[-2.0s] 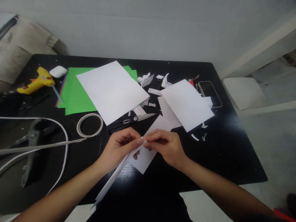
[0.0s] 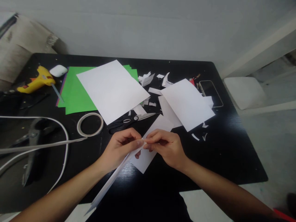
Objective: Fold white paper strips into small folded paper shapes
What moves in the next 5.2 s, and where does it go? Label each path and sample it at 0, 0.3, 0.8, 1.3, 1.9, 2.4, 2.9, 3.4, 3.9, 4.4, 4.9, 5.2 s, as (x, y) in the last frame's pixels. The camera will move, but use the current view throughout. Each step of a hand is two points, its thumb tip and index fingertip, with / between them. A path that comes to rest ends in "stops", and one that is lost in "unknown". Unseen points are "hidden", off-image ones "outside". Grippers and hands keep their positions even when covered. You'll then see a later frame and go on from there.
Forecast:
folded white paper strip: (120, 170) (120, 169) (122, 168) (126, 166) (128, 160) (129, 163) (129, 164) (132, 158) (133, 157) (134, 154) (137, 150) (137, 150)
left hand: (144, 141)/(141, 147) (144, 140)/(141, 145) (145, 141)/(140, 148) (143, 137)/(142, 143) (144, 139)/(142, 145) (145, 142)/(143, 147) (146, 143)/(144, 148) (145, 140)/(143, 145) (147, 141)/(145, 145) (146, 141)/(144, 145) (144, 142)/(146, 138) (144, 141)/(146, 140)
right hand: (144, 147)/(146, 145) (142, 148)/(145, 142) (144, 145)/(147, 148) (145, 142)/(148, 146) (150, 136)/(152, 141) (147, 142)/(146, 141) (148, 135)/(147, 145) (150, 130)/(149, 139) (145, 138)/(146, 141) (148, 134)/(150, 139) (146, 136)/(147, 139) (146, 137)/(147, 140)

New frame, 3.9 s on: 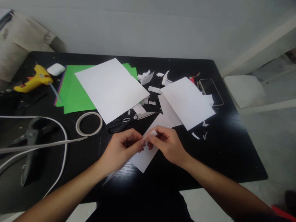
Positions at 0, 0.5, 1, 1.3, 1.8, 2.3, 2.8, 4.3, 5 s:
folded white paper strip: (132, 157) (133, 154) (137, 150) (136, 149) (135, 148) (134, 151) (133, 152) (132, 155) (137, 147)
left hand: (146, 140)/(145, 144) (146, 140)/(144, 144) (143, 141)/(146, 137) (143, 141)/(146, 139) (144, 138)/(142, 141) stops
right hand: (144, 137)/(146, 140) (147, 133)/(150, 138) (146, 135)/(147, 138) (145, 136)/(147, 139) (146, 136)/(147, 138) (144, 140)/(144, 140) (144, 139)/(144, 140) (147, 132)/(150, 137) (149, 129)/(151, 131)

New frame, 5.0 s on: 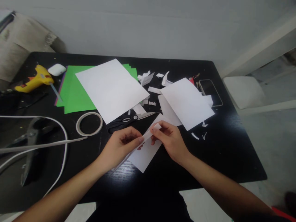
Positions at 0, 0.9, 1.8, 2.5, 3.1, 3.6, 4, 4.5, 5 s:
folded white paper strip: (137, 147) (141, 141) (141, 138) (137, 148) (138, 149) (135, 155) (134, 156) (134, 157) (137, 154)
left hand: (145, 137)/(142, 142) (144, 140)/(147, 136) (143, 139)/(145, 134) (144, 134)/(143, 141) (144, 136)/(142, 142) (143, 136)/(143, 141) (143, 137)/(141, 142) (144, 140)/(142, 145) (144, 140)/(142, 145)
right hand: (149, 129)/(151, 131) (146, 133)/(147, 136) (147, 132)/(147, 129) (145, 136)/(145, 130) (145, 137)/(145, 134) (144, 140)/(144, 138) (145, 136)/(146, 138) (147, 133)/(148, 135) (145, 139)/(146, 135)

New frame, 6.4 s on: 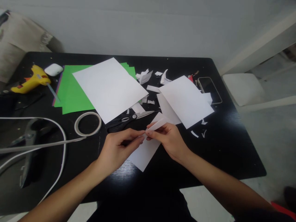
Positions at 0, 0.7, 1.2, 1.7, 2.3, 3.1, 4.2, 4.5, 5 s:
folded white paper strip: (142, 138) (143, 137) (143, 138) (139, 134) (136, 131) (147, 142) (150, 148) (151, 149) (151, 157)
left hand: (144, 139)/(145, 134) (145, 138)/(144, 134) (145, 137)/(145, 135) (140, 137)/(141, 139) (124, 121)/(117, 107) (134, 126)/(133, 133) (137, 128)/(135, 136) (137, 129)/(136, 136) (140, 135)/(136, 144)
right hand: (146, 133)/(148, 128) (146, 133)/(149, 127) (149, 126)/(149, 128) (154, 121)/(155, 122) (143, 143)/(143, 133) (139, 140)/(139, 144) (140, 137)/(140, 143) (140, 138)/(141, 144) (141, 141)/(143, 142)

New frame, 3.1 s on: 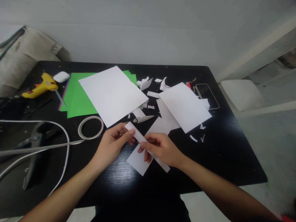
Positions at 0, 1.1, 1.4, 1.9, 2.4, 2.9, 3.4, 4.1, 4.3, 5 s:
folded white paper strip: (147, 146) (150, 151) (151, 152) (151, 160) (150, 175) (149, 178) (149, 175) (150, 175) (152, 175) (154, 174)
left hand: (135, 130)/(134, 137) (137, 132)/(136, 140) (138, 132)/(137, 139) (141, 138)/(137, 147) (146, 146)/(139, 155) (146, 146)/(139, 155) (144, 145)/(141, 151) (142, 145)/(142, 147) (142, 144)/(144, 139) (141, 146)/(144, 144)
right hand: (139, 143)/(139, 147) (140, 141)/(141, 147) (140, 141)/(141, 147) (141, 144)/(144, 146) (144, 141)/(144, 145) (143, 140)/(144, 145) (144, 139)/(144, 144) (144, 141)/(145, 145) (144, 141)/(144, 144) (142, 144)/(144, 147)

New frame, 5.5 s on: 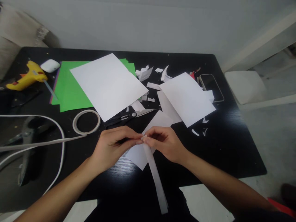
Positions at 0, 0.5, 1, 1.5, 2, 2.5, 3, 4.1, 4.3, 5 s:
folded white paper strip: (154, 170) (152, 170) (150, 163) (152, 159) (155, 158) (154, 153) (151, 152) stops
left hand: (140, 141)/(143, 140) (139, 136)/(137, 142) (138, 134)/(136, 140) (136, 131)/(134, 138) (137, 131)/(135, 136) (135, 128)/(134, 135) (137, 132)/(135, 136) (140, 141)/(137, 148) stops
right hand: (142, 140)/(144, 142) (141, 141)/(143, 143) (140, 138)/(138, 145) (140, 136)/(137, 144) (138, 138)/(139, 146) (138, 140)/(137, 148) (138, 141)/(139, 151) (137, 147)/(139, 154) (137, 146)/(140, 156) (138, 148)/(141, 156)

